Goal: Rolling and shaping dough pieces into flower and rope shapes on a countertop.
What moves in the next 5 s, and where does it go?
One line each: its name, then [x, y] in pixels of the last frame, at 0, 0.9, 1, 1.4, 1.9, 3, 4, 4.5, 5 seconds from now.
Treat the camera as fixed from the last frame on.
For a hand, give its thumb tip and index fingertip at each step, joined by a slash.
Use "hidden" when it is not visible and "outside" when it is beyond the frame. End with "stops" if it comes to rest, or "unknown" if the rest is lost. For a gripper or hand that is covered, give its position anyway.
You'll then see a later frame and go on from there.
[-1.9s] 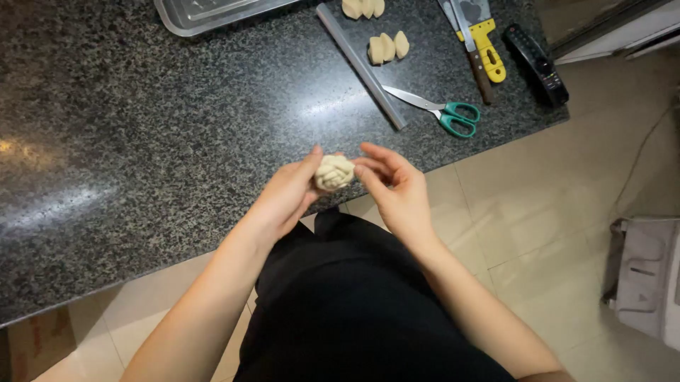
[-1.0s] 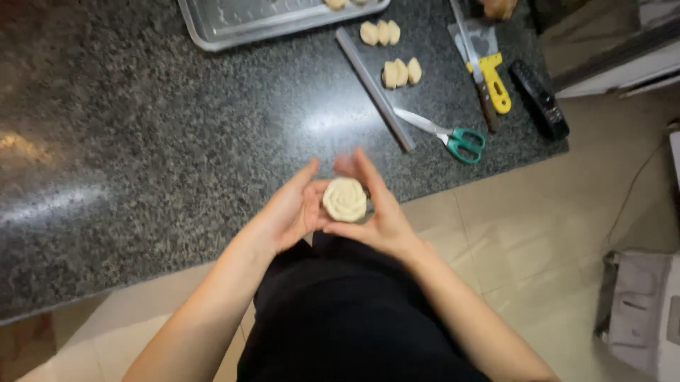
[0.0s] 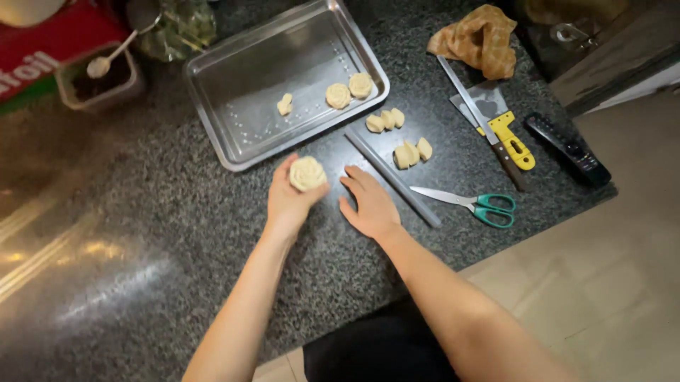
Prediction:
flower-shaped dough bun: [307, 174] [319, 110] [321, 110] [322, 113] [322, 110] [324, 118] stops
small dough scrap: [285, 104] [285, 104] [285, 104] [285, 104] [285, 104] hidden [306, 180] [321, 262] [331, 302]
left hand: [326, 186]/[297, 156] [328, 128]/[313, 99] [326, 125]/[314, 99] [329, 130]/[323, 99] [335, 121]/[318, 100] [299, 106]/[299, 96] [308, 185]/[297, 173] [322, 248]/[316, 225] [312, 268]/[329, 249]
right hand: [342, 199]/[343, 179] [345, 208]/[347, 186] [346, 208]/[348, 187] [346, 208]/[348, 188] [347, 207]/[348, 186] [348, 208]/[349, 188] [347, 212]/[349, 190] [346, 213]/[348, 194] [361, 216]/[356, 206]

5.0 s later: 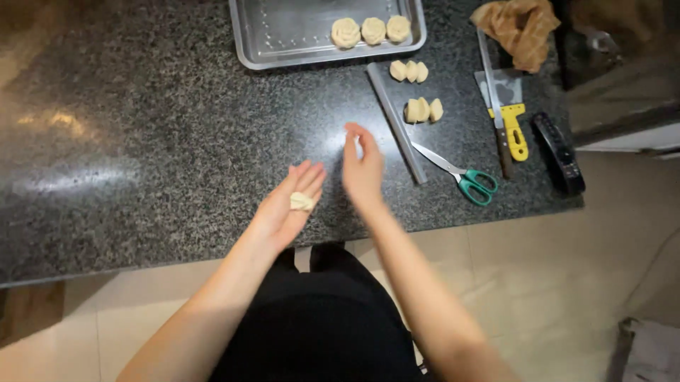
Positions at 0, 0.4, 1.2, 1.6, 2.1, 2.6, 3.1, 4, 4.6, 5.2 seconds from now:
small dough scrap: [302, 202] hidden hidden hidden [473, 134] [465, 77] stops
cut dough piece: [412, 110] [412, 110] [412, 110] [412, 110] [412, 110] [412, 110] [416, 111] [347, 160] [291, 181] [178, 179]
cut dough piece: [423, 109] [423, 109] [423, 109] [423, 109] [423, 109] [423, 109] [426, 105] [360, 157] [369, 154] [302, 179]
left hand: [292, 169]/[311, 162] [337, 162]/[363, 147] [298, 101]/[350, 100] [306, 124]/[335, 125] [316, 163]/[318, 155] [324, 175]/[301, 132] [327, 177]/[302, 135] [319, 162]/[319, 146] [295, 182]/[295, 168] [186, 179]/[182, 169]
right hand: [351, 136]/[348, 127] [309, 160]/[332, 124] [321, 106]/[346, 65] [353, 152]/[344, 143] [484, 127]/[477, 111] [458, 82]/[474, 67] [407, 120]/[423, 111] [376, 154]/[373, 143] [388, 147]/[383, 138] [314, 174]/[316, 165]

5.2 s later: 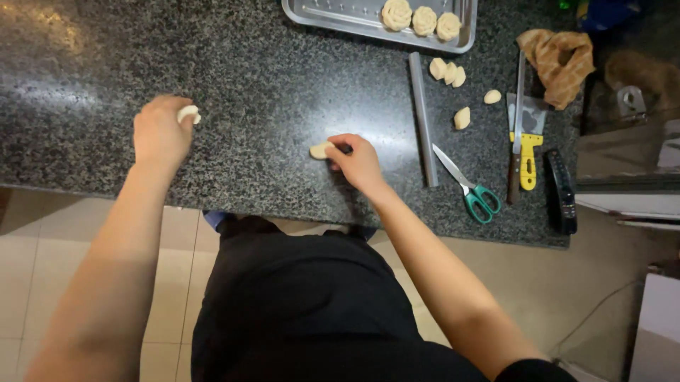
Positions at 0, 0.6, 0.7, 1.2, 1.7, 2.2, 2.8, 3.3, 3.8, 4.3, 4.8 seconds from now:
gray rolling pin: [423, 120] [423, 120] [422, 113] [428, 118] [352, 122] [314, 162] [316, 160] [315, 158] [312, 151] [313, 136] [317, 149]
left hand: [192, 116]/[190, 104] [337, 148]/[334, 117] [356, 142]/[351, 109] [363, 165]/[360, 118] [277, 127]/[260, 89] [299, 139]/[278, 103] [307, 135]/[281, 96] [307, 130]/[280, 89] [308, 120]/[280, 70] [303, 89]/[284, 46] [304, 115]/[284, 83]
right hand: [328, 149]/[330, 141] [418, 161]/[416, 156] [430, 163]/[430, 159] [427, 169]/[441, 155] [391, 168]/[390, 145] [353, 173]/[347, 142] [348, 153]/[357, 118] [346, 146]/[357, 110] [341, 130]/[359, 94] [344, 95]/[366, 67] [346, 129]/[363, 102]

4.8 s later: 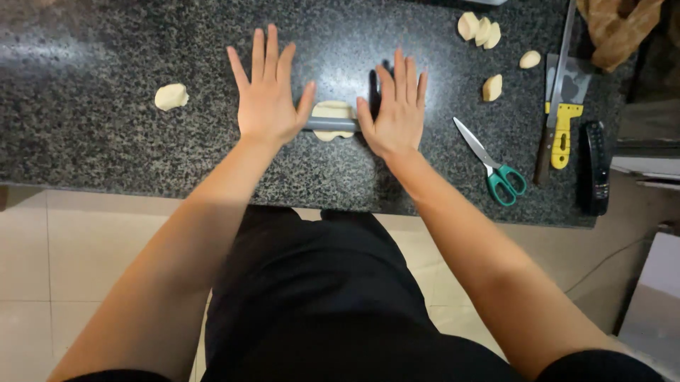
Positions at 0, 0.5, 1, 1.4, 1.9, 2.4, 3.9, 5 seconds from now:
gray rolling pin: [327, 124] [329, 142] [329, 152] [330, 157] [330, 121] [328, 109] [325, 97] [332, 125]
left hand: [312, 84]/[288, 44] [313, 123]/[290, 83] [312, 146]/[292, 109] [305, 159]/[300, 135] [306, 117]/[285, 79] [305, 90]/[282, 41] [309, 76]/[288, 27] [311, 125]/[290, 85]
right hand: [361, 100]/[381, 67] [362, 136]/[382, 101] [359, 155]/[376, 124] [362, 167]/[373, 150] [354, 127]/[376, 84] [351, 84]/[373, 40] [351, 68]/[369, 39] [361, 119]/[373, 85]

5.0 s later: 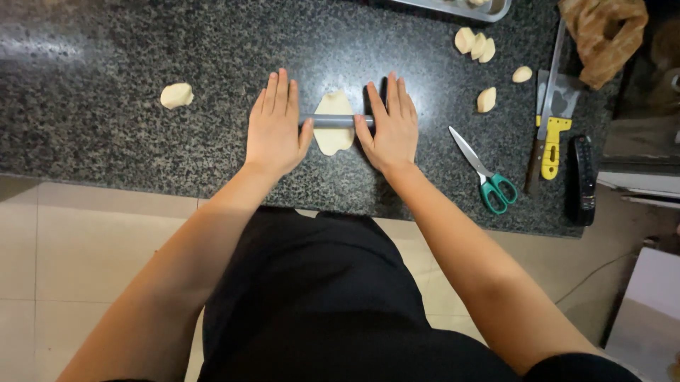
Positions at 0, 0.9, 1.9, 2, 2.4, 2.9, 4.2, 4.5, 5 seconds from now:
gray rolling pin: [330, 121] [333, 147] [484, 104] [487, 103] [485, 110] stops
left hand: [310, 121]/[291, 82] [302, 172]/[298, 126] [306, 112]/[307, 78] [305, 103]/[309, 72] [309, 93]/[320, 68] [320, 106]/[329, 84] [321, 112]/[327, 83] [323, 122]/[328, 90] [327, 133]/[330, 100]
right hand: [359, 117]/[371, 84] [372, 156]/[379, 123] [489, 150]/[502, 139] [495, 147]/[509, 134] [420, 130]/[416, 111] [348, 112]/[337, 80] [348, 116]/[339, 82] [352, 130]/[340, 91] [349, 136]/[341, 101]

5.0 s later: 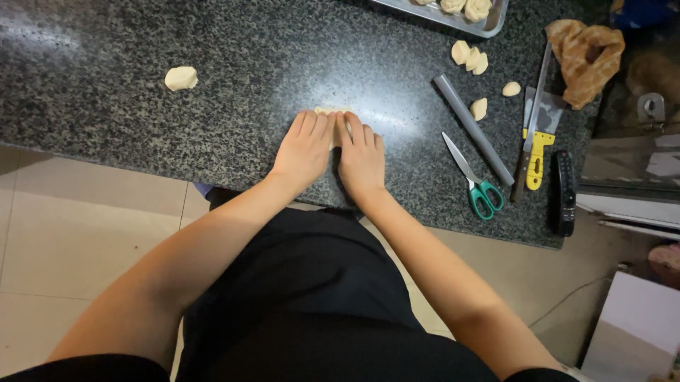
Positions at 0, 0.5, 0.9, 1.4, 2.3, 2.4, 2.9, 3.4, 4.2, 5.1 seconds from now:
left hand: [326, 143]/[331, 111] [324, 141]/[331, 115] [327, 140]/[335, 110] [326, 158]/[333, 124] [327, 149]/[335, 121] [326, 159]/[336, 128] [330, 159]/[335, 129] [328, 157]/[337, 127] [330, 167]/[340, 136] [347, 169]/[339, 124]
right hand: [346, 148]/[342, 114] [351, 143]/[344, 118] [348, 140]/[342, 107] [341, 158]/[342, 126] [345, 143]/[341, 117] [345, 152]/[343, 123] [344, 160]/[343, 131] [346, 154]/[345, 128] [352, 165]/[349, 139] [332, 169]/[342, 130]

